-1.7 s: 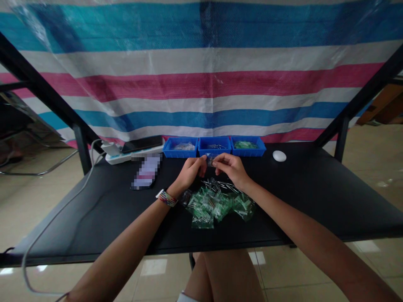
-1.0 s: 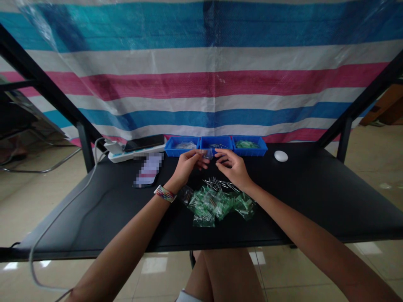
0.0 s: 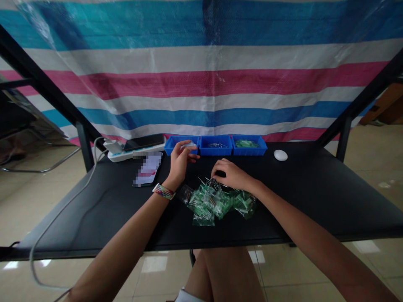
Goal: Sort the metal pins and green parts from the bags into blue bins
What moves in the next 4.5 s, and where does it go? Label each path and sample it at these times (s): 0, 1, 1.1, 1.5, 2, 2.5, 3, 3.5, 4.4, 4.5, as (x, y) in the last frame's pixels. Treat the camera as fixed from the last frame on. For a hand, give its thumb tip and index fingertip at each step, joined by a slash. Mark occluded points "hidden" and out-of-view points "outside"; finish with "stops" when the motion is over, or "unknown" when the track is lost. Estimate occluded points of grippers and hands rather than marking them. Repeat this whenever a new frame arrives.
thin metal pin: hidden (214, 159) (214, 159) (215, 156) (216, 155) (228, 146) hidden hidden hidden hidden
thin metal pin: hidden hidden hidden hidden hidden hidden hidden (210, 172) (213, 164) (213, 164)
left hand: (192, 148)/(191, 143) (211, 156)/(209, 166) (212, 157)/(209, 165) (211, 159)/(208, 160) (211, 159)/(208, 156) (209, 174)/(216, 175) (211, 178)/(214, 179) (212, 163)/(211, 166) (216, 167)/(213, 159) (216, 167)/(213, 156)
right hand: (214, 176)/(213, 179) (219, 159)/(220, 160) (218, 160)/(220, 159) (221, 155)/(221, 158) (222, 154)/(224, 155) (232, 146)/(233, 146) (234, 149)/(231, 145) (221, 158)/(219, 157) (214, 162)/(217, 167) (213, 163)/(217, 166)

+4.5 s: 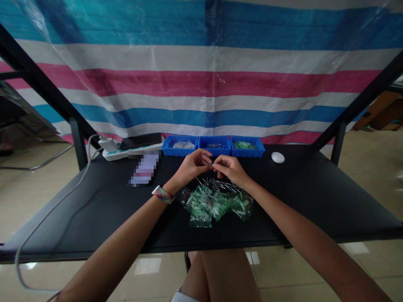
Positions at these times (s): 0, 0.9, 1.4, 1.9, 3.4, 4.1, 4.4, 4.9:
thin metal pin: (211, 165) (214, 160) (221, 151) hidden hidden hidden hidden hidden
left hand: (214, 169)/(211, 157) (211, 162)/(206, 163) (204, 169)/(204, 170) (196, 180)/(198, 180) (207, 158)/(207, 166) (210, 164)/(207, 164) (208, 160)/(205, 161) (209, 160)/(205, 167)
right hand: (212, 164)/(215, 167) (218, 157)/(219, 162) (226, 150)/(228, 153) (235, 144)/(230, 145) (215, 161)/(217, 160) (216, 159)/(217, 164) (215, 162)/(216, 162) (215, 162)/(217, 162)

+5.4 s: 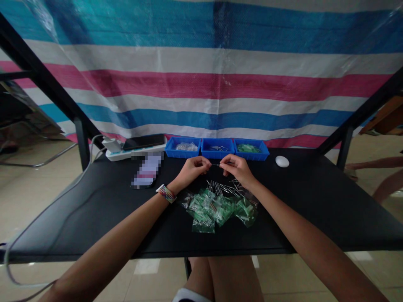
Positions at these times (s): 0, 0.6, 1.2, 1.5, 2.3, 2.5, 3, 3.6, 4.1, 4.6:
small clear plastic bag: (188, 202) (188, 202) hidden hidden (208, 164) (208, 163) (209, 166) stops
thin metal pin: (215, 164) (225, 145) hidden hidden hidden hidden hidden hidden hidden hidden
left hand: (213, 165)/(210, 166) (208, 162)/(209, 165) (201, 156)/(204, 159) (202, 156)/(204, 160) (214, 172)/(211, 170) (214, 170)/(211, 170) (216, 175)/(214, 173) (214, 173)/(210, 175) (206, 157)/(207, 178) (210, 165)/(213, 172)
right hand: (219, 164)/(222, 164) (230, 148)/(230, 148) (182, 221)/(181, 202) (187, 206)/(183, 205) (212, 166)/(215, 163) (213, 168)/(214, 162) (213, 168)/(214, 165) (212, 168)/(213, 165) (216, 165)/(214, 164) (219, 163)/(216, 159)

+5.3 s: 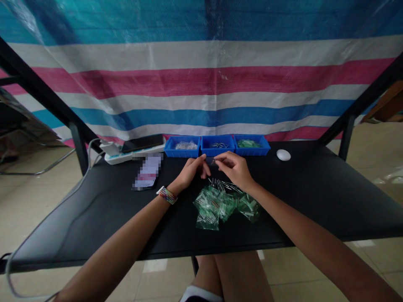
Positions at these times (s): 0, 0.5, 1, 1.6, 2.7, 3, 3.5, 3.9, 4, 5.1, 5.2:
small clear plastic bag: (210, 162) (206, 156) (186, 146) hidden hidden hidden hidden hidden hidden hidden hidden
small clear plastic bag: hidden hidden hidden hidden (212, 163) (213, 161) (216, 165) (213, 163) (213, 163) (188, 147) (189, 147)
left hand: (206, 154)/(208, 175) (204, 155)/(206, 156) unknown
right hand: (216, 162)/(215, 161) (217, 166)/(214, 164) (210, 199)/(207, 189) (212, 206)/(207, 192) (213, 166)/(218, 166) (215, 164)/(216, 160) (220, 161)/(216, 157) (215, 164)/(216, 162) (215, 165)/(217, 163) (217, 176)/(204, 181) (218, 178)/(203, 185)

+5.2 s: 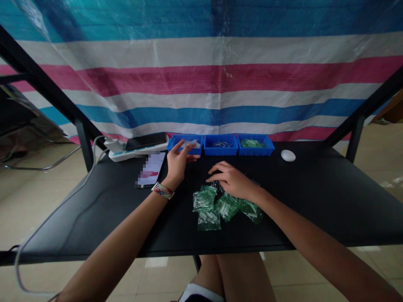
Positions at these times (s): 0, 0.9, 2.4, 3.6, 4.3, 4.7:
thin metal pin: hidden (216, 172) (217, 161) (231, 145) hidden hidden
thin metal pin: hidden hidden hidden hidden (220, 174) (220, 165)
left hand: (191, 144)/(186, 138) (199, 153)/(198, 143) (212, 159)/(211, 169) (217, 179)/(217, 177) (217, 174)/(219, 174) (219, 168)/(219, 166)
right hand: (220, 178)/(206, 184) (223, 171)/(222, 173) (221, 161)/(224, 162) (235, 149)/(238, 147) (224, 159)/(222, 161) (220, 163)/(221, 162)

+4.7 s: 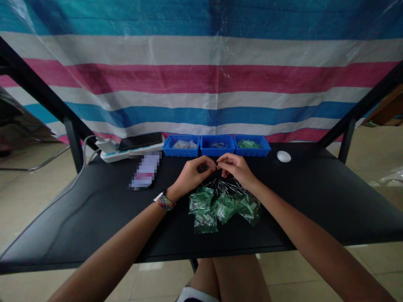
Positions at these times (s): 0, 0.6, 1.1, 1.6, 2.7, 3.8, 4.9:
thin metal pin: (217, 166) (214, 164) (216, 160) (219, 155) hidden hidden hidden
thin metal pin: hidden hidden hidden hidden (214, 174) (214, 163) (225, 146)
left hand: (216, 169)/(215, 167) (210, 160)/(209, 171) (214, 164)/(209, 164) (212, 170)/(209, 171) (213, 169)/(214, 169) (211, 163)/(208, 168) (216, 181)/(215, 178)
right hand: (217, 164)/(218, 163) (218, 164)/(220, 159) (222, 158)/(223, 159) (223, 159)/(227, 158) (222, 160)/(220, 159) (219, 164)/(220, 161) (233, 150)/(229, 146)

